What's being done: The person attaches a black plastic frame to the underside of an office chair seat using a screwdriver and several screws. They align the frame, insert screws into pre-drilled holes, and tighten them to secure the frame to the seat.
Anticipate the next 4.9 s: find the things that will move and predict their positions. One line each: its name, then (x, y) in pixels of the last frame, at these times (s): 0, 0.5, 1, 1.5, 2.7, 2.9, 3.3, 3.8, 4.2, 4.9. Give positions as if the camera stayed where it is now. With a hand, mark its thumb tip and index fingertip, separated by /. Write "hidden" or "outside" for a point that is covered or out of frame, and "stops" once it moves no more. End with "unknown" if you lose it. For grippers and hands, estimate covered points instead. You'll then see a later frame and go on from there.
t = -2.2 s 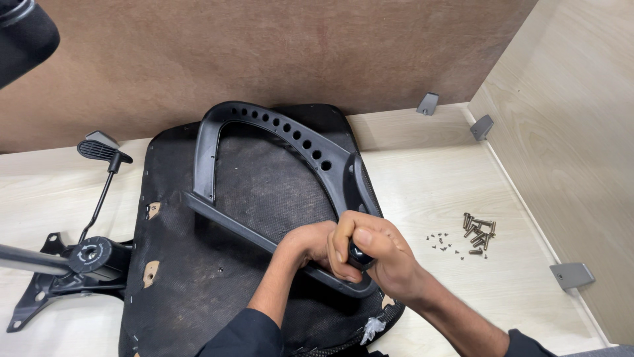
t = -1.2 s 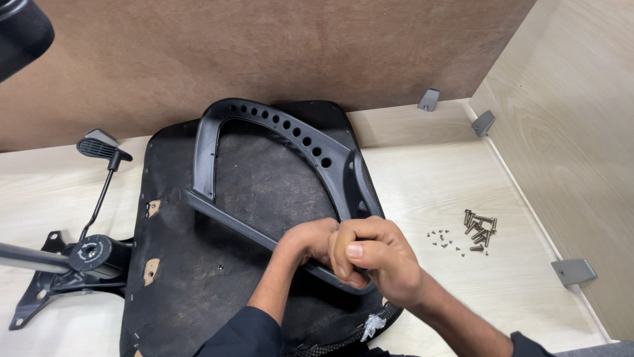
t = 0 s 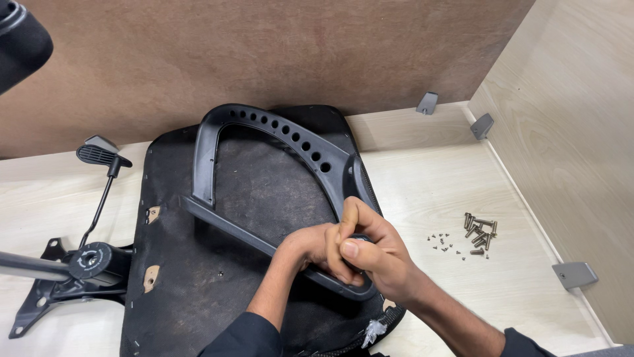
black-handled screwdriver: (357, 253) (349, 259) (353, 260) (356, 254) (356, 261) (364, 256) (365, 242) (363, 246) (360, 251) (357, 251)
left hand: (355, 278)/(354, 266) (348, 281)/(351, 268) (356, 279)/(347, 271) (358, 275)/(351, 267) (355, 284)/(352, 270) (360, 282)/(351, 270) (366, 267)/(357, 263) (361, 273)/(353, 266) (357, 277)/(355, 261) (353, 278)/(353, 264)
right hand: (346, 242)/(347, 244) (342, 235)/(333, 263) (342, 242)/(343, 250) (348, 236)/(345, 240) (356, 233)/(348, 247) (360, 225)/(347, 255) (368, 215)/(356, 225) (368, 217)/(348, 247) (358, 226)/(348, 236) (357, 229)/(351, 234)

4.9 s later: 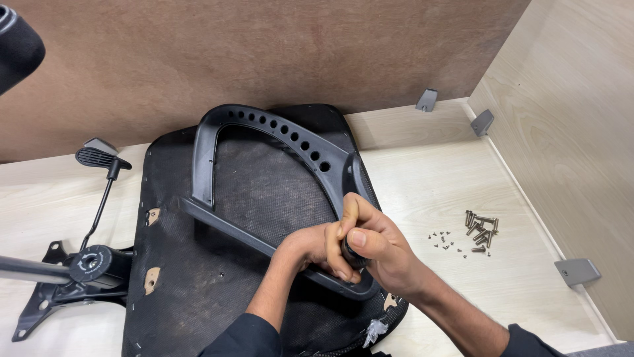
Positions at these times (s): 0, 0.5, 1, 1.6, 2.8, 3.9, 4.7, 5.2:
black-handled screwdriver: (355, 253) (353, 258) (361, 253) (363, 253) (361, 250) (380, 241) (385, 244) (386, 247)
right hand: (354, 231)/(348, 236) (352, 233)/(337, 254) (358, 221)/(344, 252) (359, 226)/(350, 240) (368, 231)/(346, 239) (391, 210)/(376, 223) (403, 207)/(386, 224) (402, 211)/(387, 225)

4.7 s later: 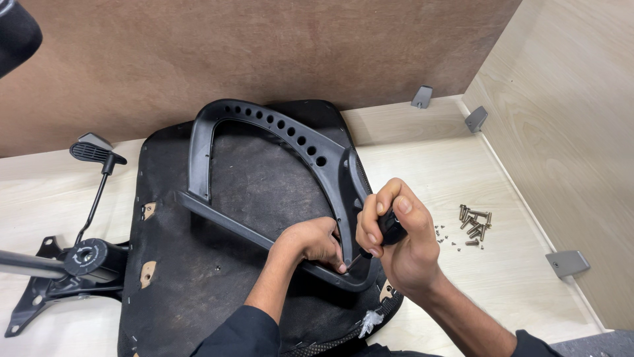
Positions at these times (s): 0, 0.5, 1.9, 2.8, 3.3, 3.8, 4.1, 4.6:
black-handled screwdriver: (383, 234) (384, 236) (386, 240) (388, 243) (390, 257) (383, 241) (376, 241) (372, 244)
right hand: (402, 197)/(384, 214) (400, 201)/(385, 215) (409, 203)/(398, 214) (417, 212)/(401, 219) (410, 239)/(391, 247) (397, 207)/(373, 239) (388, 218)/(378, 221) (393, 215)/(364, 233)

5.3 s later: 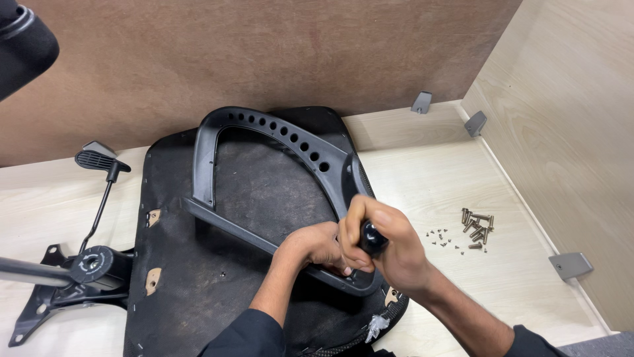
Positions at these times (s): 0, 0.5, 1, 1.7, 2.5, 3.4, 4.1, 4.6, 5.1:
black-handled screwdriver: (369, 242) (363, 241) (368, 243) (399, 260) (397, 264) (394, 263) (399, 262) (395, 275) (398, 263)
right hand: (376, 213)/(359, 231) (367, 209)/(353, 230) (369, 229)/(362, 227) (389, 272)/(415, 267) (387, 287)/(409, 260) (385, 273)/(418, 268) (387, 277)/(418, 267) (392, 294)/(390, 292) (386, 273)/(413, 271)

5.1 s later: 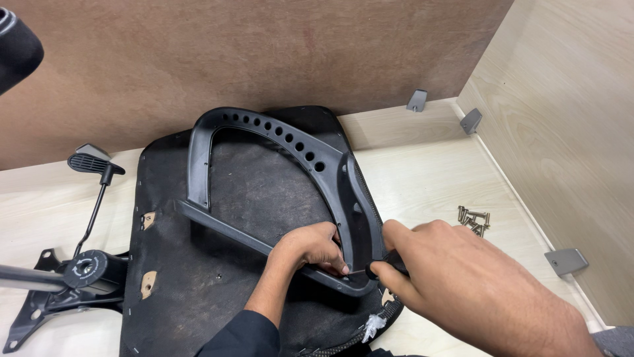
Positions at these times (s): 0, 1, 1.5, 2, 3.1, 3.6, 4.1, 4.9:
black-handled screwdriver: (390, 264) (389, 267) (391, 262) (385, 270) (382, 265) (383, 255) (395, 204) (409, 272)
right hand: (378, 274)/(406, 272) (391, 284)/(400, 276) (388, 265)/(424, 274) (397, 290)/(385, 274) (380, 289)/(392, 273) (379, 273)/(368, 247) (390, 182)/(402, 151) (349, 274)/(339, 268)

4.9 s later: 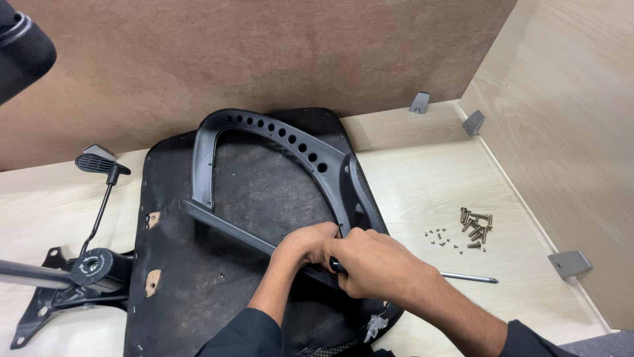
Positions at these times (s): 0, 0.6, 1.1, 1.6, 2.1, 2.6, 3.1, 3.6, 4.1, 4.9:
black plastic armrest frame: (307, 165) (307, 164) (308, 164) (307, 166) (306, 166) (306, 165) (313, 167) (312, 166) (305, 166) (275, 130)
black-handled screwdriver: (411, 273) (421, 272) (419, 278) (416, 275) (415, 271) (418, 264) (454, 217) (451, 233) (446, 252) (396, 200)
left hand: (335, 273)/(334, 258) (339, 264)/(335, 251) (340, 266)/(334, 246) (340, 267)/(337, 254) (338, 266)/(336, 257) (340, 268)/(340, 263) (353, 262)/(344, 252) (354, 263)/(344, 251) (353, 260)/(341, 263) (361, 221)/(356, 200)
right hand: (352, 275)/(342, 268) (352, 272)/(347, 262) (352, 264)/(351, 259) (353, 264)/(349, 255) (354, 262)/(349, 258) (351, 267)/(348, 248) (439, 241)/(446, 233) (445, 253)/(449, 241) (381, 210)/(393, 221) (354, 201)/(351, 177)

